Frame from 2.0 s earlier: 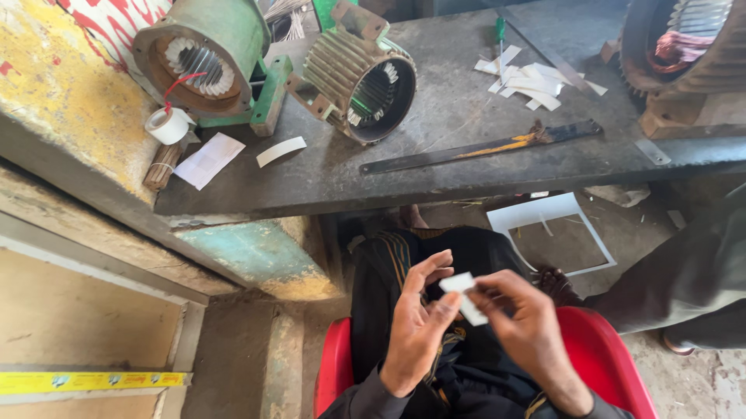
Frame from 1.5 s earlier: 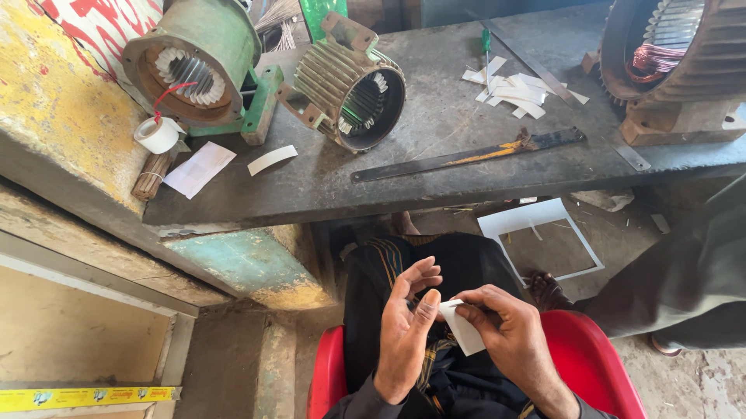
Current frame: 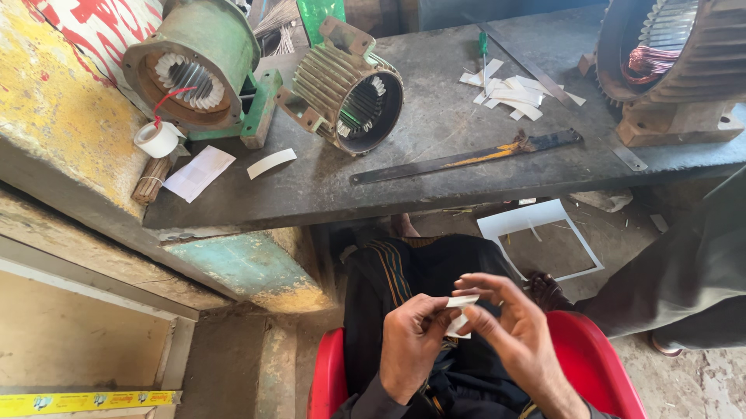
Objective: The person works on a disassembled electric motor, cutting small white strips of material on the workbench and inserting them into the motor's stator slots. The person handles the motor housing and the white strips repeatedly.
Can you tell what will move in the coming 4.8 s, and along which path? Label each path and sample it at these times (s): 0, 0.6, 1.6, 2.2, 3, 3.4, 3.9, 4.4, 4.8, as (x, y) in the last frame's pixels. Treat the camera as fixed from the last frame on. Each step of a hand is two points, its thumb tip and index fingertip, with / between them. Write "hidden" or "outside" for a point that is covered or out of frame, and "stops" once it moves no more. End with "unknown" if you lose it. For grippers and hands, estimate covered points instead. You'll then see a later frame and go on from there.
white insulation paper strip: (459, 317) (444, 309) (466, 316) (462, 313) (463, 321) (464, 322) (462, 314) (419, 182) (419, 180)
left hand: (455, 310)/(456, 301) (449, 308)/(447, 309) (456, 297)/(452, 281) (451, 297)/(452, 280) (450, 300)/(452, 283) (447, 303)/(450, 283) (444, 302)/(449, 280) (409, 149)/(410, 148) (409, 152)/(410, 152)
right hand: (471, 311)/(466, 279) (488, 305)/(496, 286) (477, 294)/(476, 288) (472, 297)/(472, 280) (473, 295)/(470, 282) (471, 296)/(468, 282) (469, 290)/(468, 277) (426, 159)/(423, 151) (422, 154)/(420, 149)

